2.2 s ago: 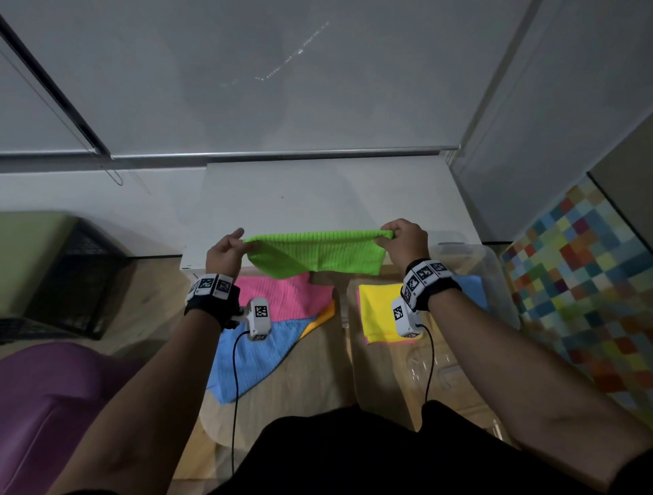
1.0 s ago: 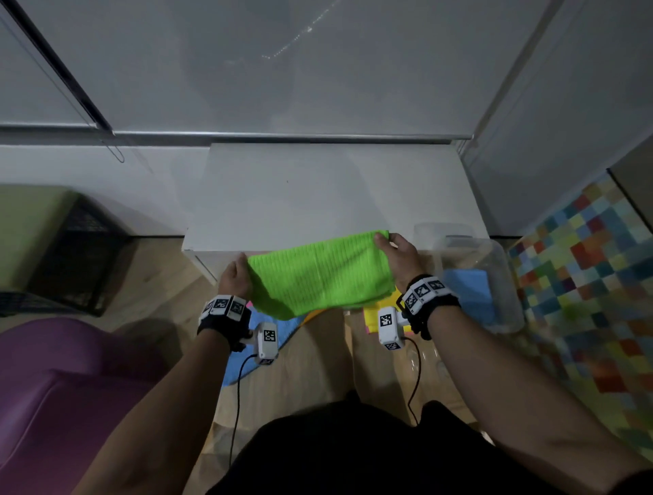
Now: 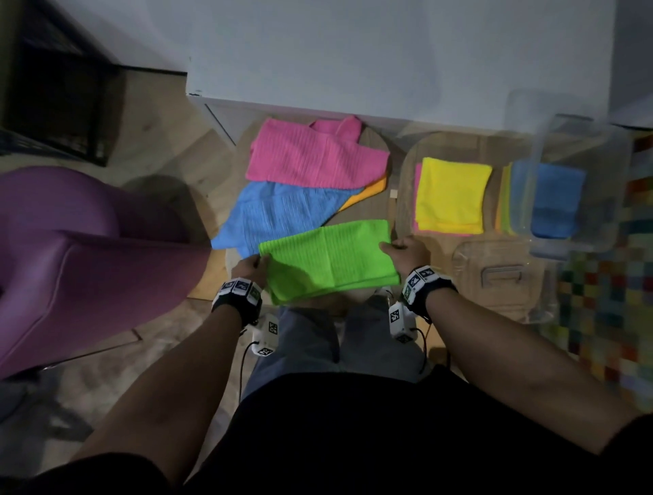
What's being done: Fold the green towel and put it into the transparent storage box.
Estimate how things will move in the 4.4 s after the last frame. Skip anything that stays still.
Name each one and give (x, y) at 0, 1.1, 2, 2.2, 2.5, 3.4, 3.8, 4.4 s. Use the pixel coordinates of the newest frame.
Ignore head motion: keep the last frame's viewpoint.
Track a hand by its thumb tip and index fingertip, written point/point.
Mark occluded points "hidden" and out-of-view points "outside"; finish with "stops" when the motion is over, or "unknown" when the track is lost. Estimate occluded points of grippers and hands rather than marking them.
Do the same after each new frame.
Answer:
green towel: (329, 261) (326, 264) (325, 263) (324, 263) (323, 259) (359, 200) (370, 202) (393, 206)
left hand: (268, 255)/(266, 267) (273, 264)/(264, 267) (273, 251)/(264, 245) (272, 254)/(260, 247) (263, 249)/(252, 252) (355, 185)/(356, 177) (364, 191)/(379, 175) (371, 191)/(367, 167)
right hand: (380, 244)/(389, 249) (383, 278)/(397, 276) (373, 243)/(378, 223) (374, 236)/(381, 221) (375, 238)/(382, 234) (373, 176)/(369, 174) (383, 179)/(382, 174) (411, 168)/(401, 170)

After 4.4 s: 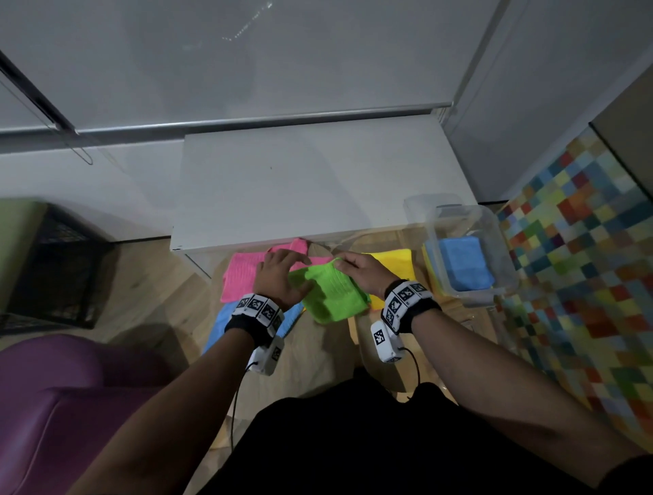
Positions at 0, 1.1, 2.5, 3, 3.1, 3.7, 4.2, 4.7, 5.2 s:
green towel: (332, 292) (392, 284) (389, 277) (396, 258) (407, 253) (475, 245) (476, 253) (471, 257) (469, 261)
stack of folded yellow and pink towels: (394, 267) (394, 267) (382, 254) hidden hidden hidden hidden hidden hidden
left hand: (312, 285)/(306, 269) (371, 266)/(358, 254) (387, 273)/(370, 274) (398, 254)/(392, 247) (407, 251)/(404, 245) (472, 244)/(458, 242) (464, 264)/(454, 219) (465, 266)/(454, 247) (465, 269)/(454, 255)
right hand: (335, 262)/(330, 265) (411, 255)/(403, 260) (394, 297)/(398, 284) (413, 251)/(402, 260) (421, 250)/(414, 253) (497, 244)/(509, 233) (494, 263)/(489, 246) (475, 261)/(466, 248) (476, 260)/(468, 245)

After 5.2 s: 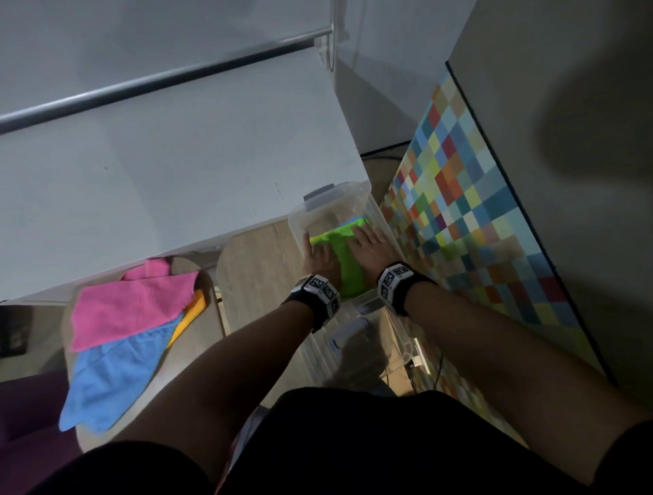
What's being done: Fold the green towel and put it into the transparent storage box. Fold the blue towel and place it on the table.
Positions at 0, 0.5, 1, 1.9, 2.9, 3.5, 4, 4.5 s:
blue towel: (115, 374) (115, 374) (115, 374) (86, 374) outside (153, 383) (155, 372) (162, 365)
left hand: (338, 271)/(330, 252) (328, 276)/(322, 244) (185, 325)/(175, 310) (107, 388)/(102, 392) outside (99, 447)/(101, 436) (84, 400)/(80, 403) (83, 377)/(83, 378)
right hand: (355, 254)/(349, 234) (348, 266)/(344, 238) (254, 285)/(250, 255) (106, 349)/(123, 359) (10, 245)/(20, 229) (215, 403)/(209, 402) (189, 347)/(191, 348) (190, 326)/(196, 323)

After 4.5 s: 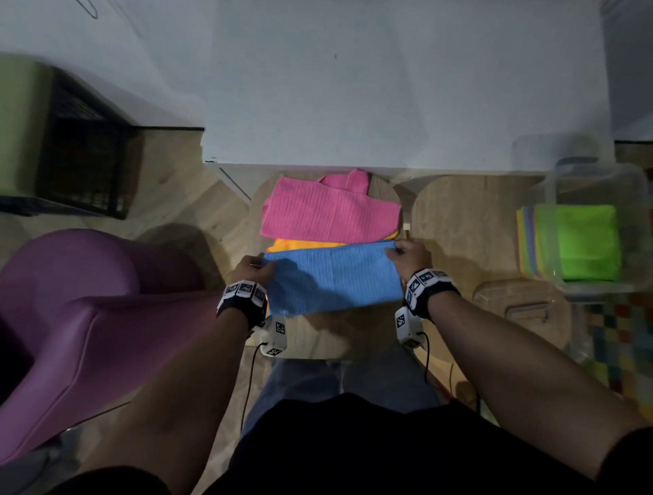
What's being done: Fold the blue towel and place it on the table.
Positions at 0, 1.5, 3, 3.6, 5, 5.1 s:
blue towel: (333, 278) (353, 264) (403, 254) (377, 265) (347, 292) (349, 290)
left hand: (272, 262)/(263, 263) (325, 244)/(313, 247) (352, 256)/(342, 218) (368, 260)/(348, 246) (342, 312)/(343, 279) (336, 318)/(336, 279)
right hand: (389, 250)/(388, 249) (389, 250)/(391, 248) (422, 236)/(422, 242) (397, 272)/(395, 254) (358, 305)/(353, 270) (362, 309)/(365, 268)

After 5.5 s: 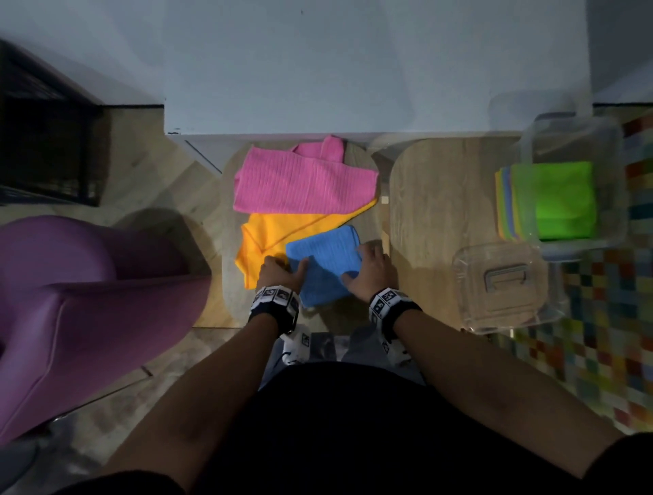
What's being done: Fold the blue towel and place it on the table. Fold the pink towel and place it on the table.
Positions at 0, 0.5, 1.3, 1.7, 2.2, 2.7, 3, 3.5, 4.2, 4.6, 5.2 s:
blue towel: (325, 264) (362, 263) (452, 212) (446, 212) stops
pink ribbed towel: (304, 181) (304, 181) (304, 181) (304, 181) (315, 187) (318, 214) (321, 222) (356, 221) (336, 167) (328, 180) (302, 204)
orange towel: (274, 234) (274, 234) (274, 234) (274, 234) (278, 247) (265, 254) (302, 259) stops
left hand: (309, 260)/(282, 262) (368, 249)/(364, 251) (434, 208)/(405, 197) (375, 217)/(374, 203) (377, 224)/(373, 221) (333, 291)/(336, 267) (313, 279)/(327, 275) (330, 236)/(327, 203) (283, 160)/(274, 154) (264, 205)/(261, 198) (254, 204)/(242, 204)
right hand: (344, 277)/(357, 252) (382, 246)/(384, 250) (478, 221)/(501, 194) (428, 252)/(432, 241) (410, 212)/(407, 220) (347, 244)/(357, 246) (355, 247)/(354, 248) (354, 207)/(353, 217) (437, 119)/(435, 101) (390, 165)/(388, 179) (373, 177)/(373, 187)

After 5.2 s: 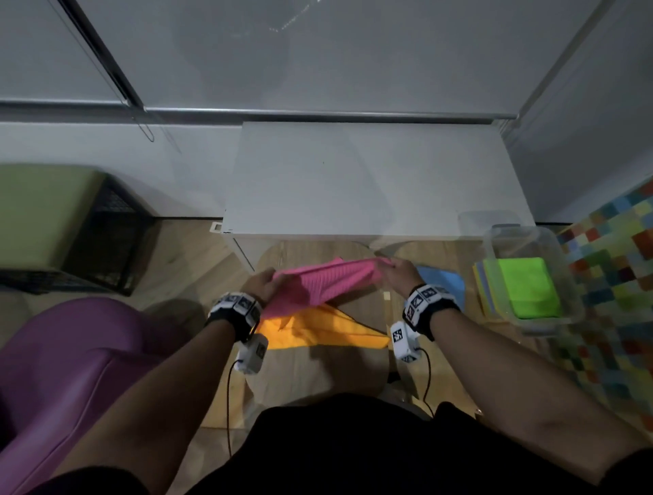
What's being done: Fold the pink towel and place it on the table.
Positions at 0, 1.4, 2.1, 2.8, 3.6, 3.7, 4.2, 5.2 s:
pink ribbed towel: (321, 283) (322, 298) (321, 294) (322, 293) (344, 292) (349, 292) (353, 296) (356, 290)
left hand: (288, 278)/(276, 281) (271, 285)/(268, 294) (272, 278)/(264, 288) (283, 288)/(268, 281) (323, 273)/(320, 260) (333, 275)/(333, 259) (339, 277)/(339, 269) (344, 303)/(324, 309)
right hand: (376, 261)/(376, 269) (368, 274)/(370, 273) (372, 268)/(380, 269) (336, 324)/(329, 317) (349, 287)/(344, 282) (356, 286)/(347, 286) (376, 291)/(374, 286) (368, 320)/(353, 313)

